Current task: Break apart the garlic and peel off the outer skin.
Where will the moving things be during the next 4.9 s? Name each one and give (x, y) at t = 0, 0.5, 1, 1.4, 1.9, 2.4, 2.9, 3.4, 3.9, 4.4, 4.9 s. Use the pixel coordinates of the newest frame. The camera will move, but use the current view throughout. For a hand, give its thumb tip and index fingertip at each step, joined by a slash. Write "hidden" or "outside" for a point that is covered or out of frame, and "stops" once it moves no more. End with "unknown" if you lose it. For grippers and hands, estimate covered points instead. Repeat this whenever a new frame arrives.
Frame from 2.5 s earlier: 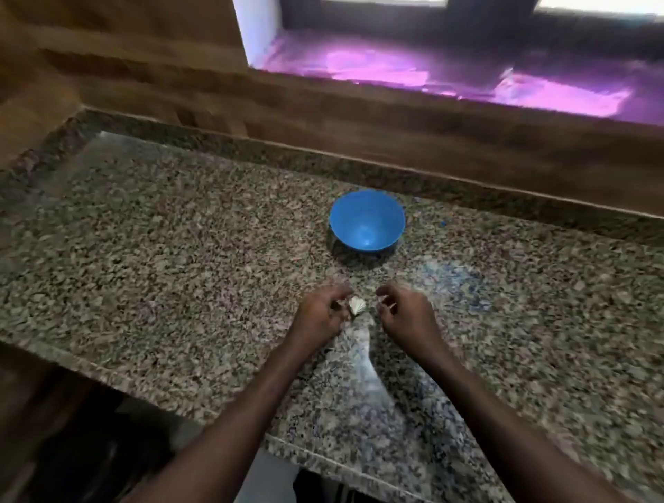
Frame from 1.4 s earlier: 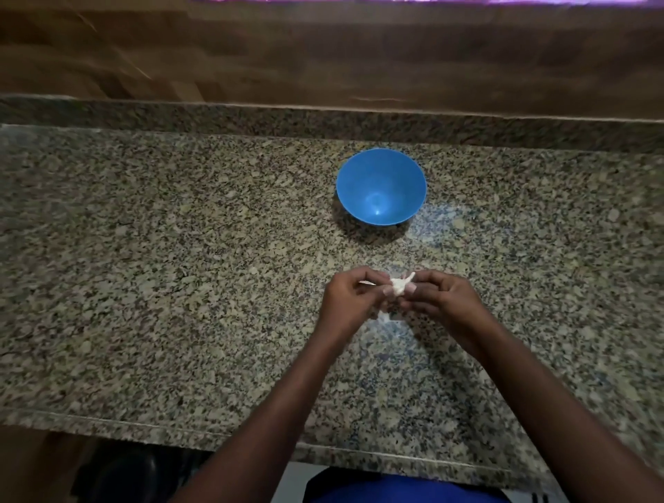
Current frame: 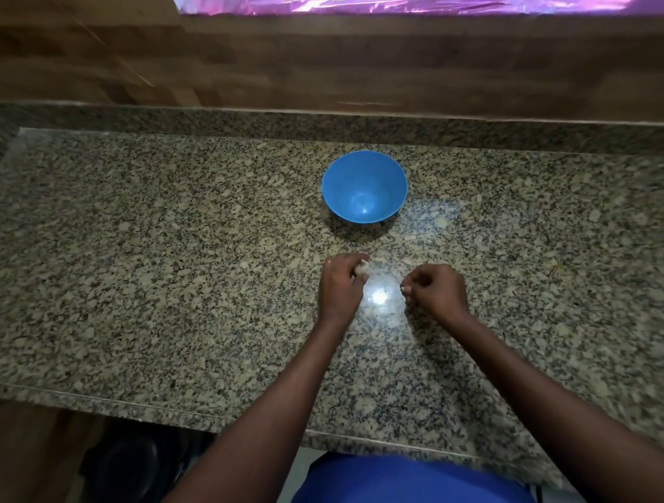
small garlic clove: hidden (412, 295) (419, 302) hidden hidden hidden hidden (424, 303) (439, 311) (447, 306) (452, 306)
left hand: (367, 276)/(367, 256) (397, 303)/(402, 293) (406, 301)/(414, 300) (393, 310)/(393, 282) (392, 314)/(390, 282) (391, 314)/(391, 283) (392, 314)/(392, 281) (402, 303)/(403, 289) (433, 308)/(431, 307) (439, 306)/(439, 312) (449, 313)/(445, 305)
right hand: (408, 291)/(405, 290) (418, 298)/(418, 297) (426, 307)/(429, 306) (425, 309)/(430, 306) (428, 308)/(435, 307) (421, 306)/(426, 304) (427, 305)/(432, 306) (431, 305)/(434, 307) (443, 317)/(448, 318) (457, 312)/(461, 317) (456, 310)/(458, 306)

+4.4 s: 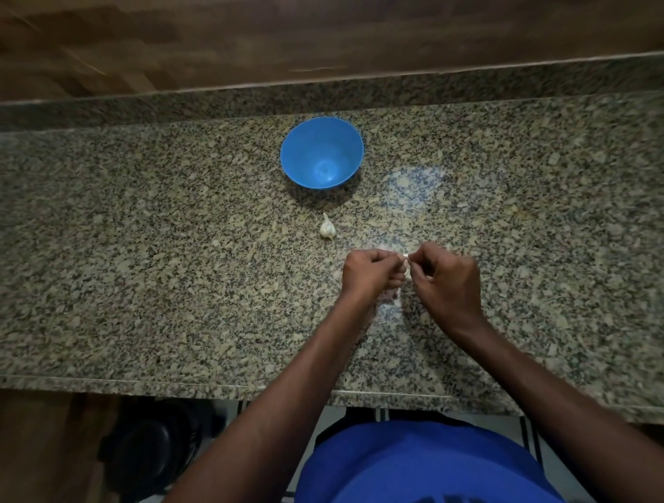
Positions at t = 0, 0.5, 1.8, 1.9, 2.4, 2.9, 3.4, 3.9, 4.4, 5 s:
small garlic clove: (405, 258) (408, 258) (403, 262) (401, 261) (404, 267) (402, 267) (405, 272) (407, 270) (411, 273) (398, 268)
left hand: (397, 260)/(399, 265) (404, 263)/(401, 257) (397, 267)/(396, 262) (394, 264)/(394, 258) (403, 272)/(401, 262) (402, 274)/(401, 263) (407, 277)/(396, 263) (406, 277)/(403, 271) (409, 278)/(405, 274) (396, 272)/(397, 267)
right hand: (413, 262)/(416, 266) (412, 260)/(414, 256) (412, 266)/(430, 268) (411, 267)/(421, 279) (408, 270)/(412, 271) (412, 276)/(409, 279) (411, 276)/(414, 273) (413, 271)/(413, 275) (414, 279)/(414, 281) (414, 283)/(415, 291)

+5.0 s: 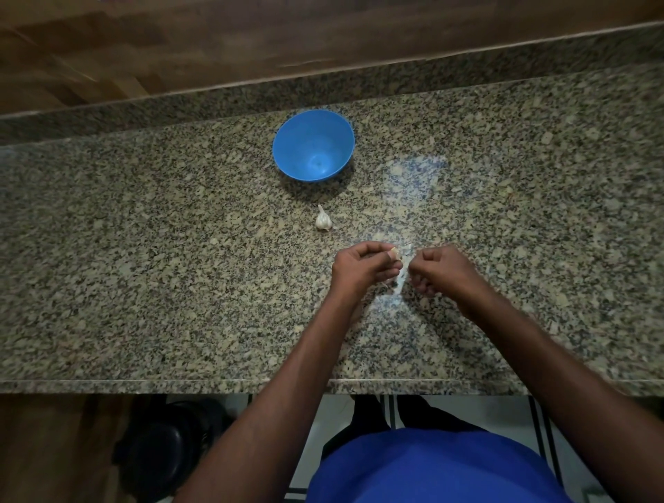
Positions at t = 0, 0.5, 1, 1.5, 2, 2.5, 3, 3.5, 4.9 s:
small garlic clove: (394, 254) (401, 258) (407, 256) (400, 257) (397, 256) (403, 260) (405, 267) (387, 246) (385, 213)
papery garlic skin scraps: hidden hidden (421, 262) (424, 262) (427, 262) (428, 261) (429, 261) (430, 260) (461, 290)
left hand: (393, 258)/(393, 253) (397, 259)/(394, 255) (401, 257)/(402, 253) (394, 259)/(394, 256) (394, 258)/(401, 249) (403, 261)/(402, 252) (400, 271)/(399, 265) (384, 250)/(383, 245) (395, 285)/(402, 287)
right hand: (411, 269)/(412, 276) (407, 255)/(403, 265) (414, 265)/(423, 266) (421, 270)/(437, 279) (414, 266)/(416, 264) (410, 266)/(412, 267) (410, 268)/(412, 271) (417, 256)/(419, 263) (444, 289)/(446, 290)

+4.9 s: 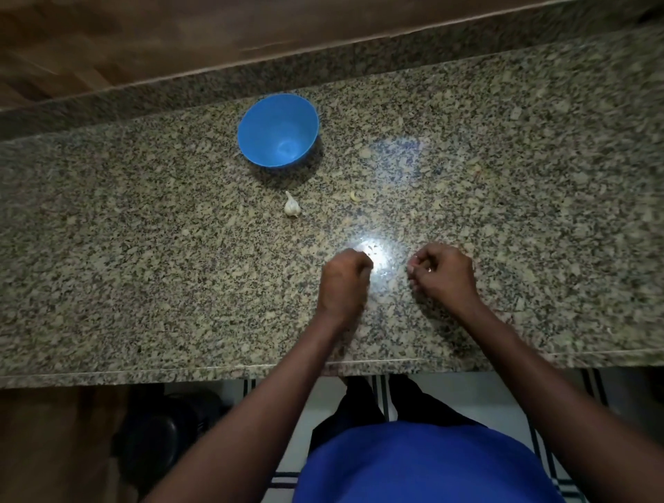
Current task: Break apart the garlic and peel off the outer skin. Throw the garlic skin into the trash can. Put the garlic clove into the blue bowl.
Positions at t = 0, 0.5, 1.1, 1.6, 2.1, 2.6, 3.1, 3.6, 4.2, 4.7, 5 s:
papery garlic skin scraps: (428, 270) hidden hidden hidden (245, 332) outside outside (86, 475) hidden hidden hidden
left hand: (363, 267)/(370, 270) (374, 299)/(374, 293) (355, 280)/(364, 282) (341, 286)/(348, 291) (212, 347)/(207, 343) outside outside (72, 492)/(76, 484) (136, 444)/(144, 438) (63, 472)/(67, 464) outside
right hand: (412, 270)/(413, 271) (401, 270)/(400, 270) (385, 244)/(378, 254) (392, 265)/(391, 271) (247, 331)/(243, 331) outside outside (88, 473)/(84, 475) (169, 430)/(170, 428) (81, 450)/(87, 461) (7, 473)/(13, 477)

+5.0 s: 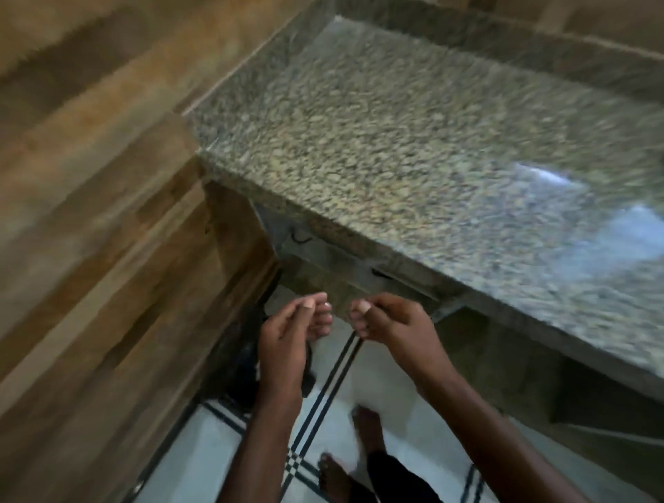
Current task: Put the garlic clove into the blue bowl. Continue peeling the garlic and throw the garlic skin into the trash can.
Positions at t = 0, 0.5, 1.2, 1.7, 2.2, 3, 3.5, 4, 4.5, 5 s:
left hand: (307, 304)/(324, 298) outside outside outside outside outside outside outside stops
right hand: (361, 304)/(353, 311) outside outside outside outside outside outside outside outside outside

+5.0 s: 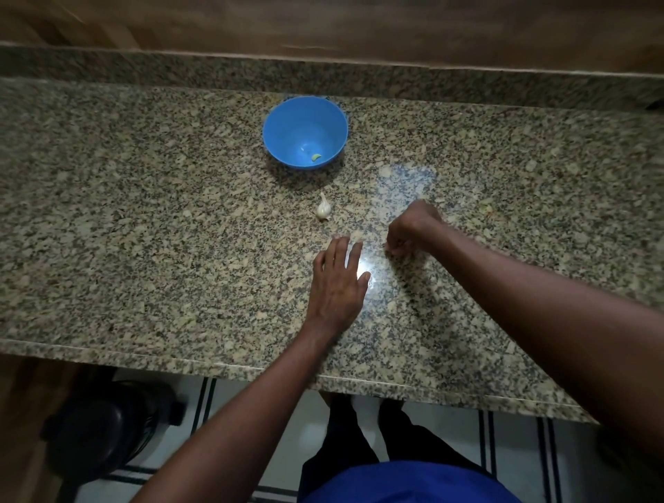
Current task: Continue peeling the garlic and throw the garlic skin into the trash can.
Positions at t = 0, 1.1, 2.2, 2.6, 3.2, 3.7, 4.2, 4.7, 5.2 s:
small garlic clove: hidden hidden (393, 259) (405, 258) (415, 245) (418, 257) (419, 249) (422, 253) (419, 260)
left hand: (365, 273)/(354, 244) (364, 273)/(354, 244) (385, 257)/(385, 253) (402, 257)/(402, 253) (408, 252)/(407, 250) (393, 249)/(396, 245) (413, 252)/(415, 244) (423, 255)/(418, 249) (418, 262)/(414, 258)
right hand: (381, 242)/(396, 234) (393, 246)/(397, 245) (399, 263)/(403, 261) (410, 259)/(406, 271) (425, 250)/(421, 262) (423, 259)/(416, 278) (418, 258)/(415, 273) (425, 256)/(424, 257) (422, 263)/(418, 269)

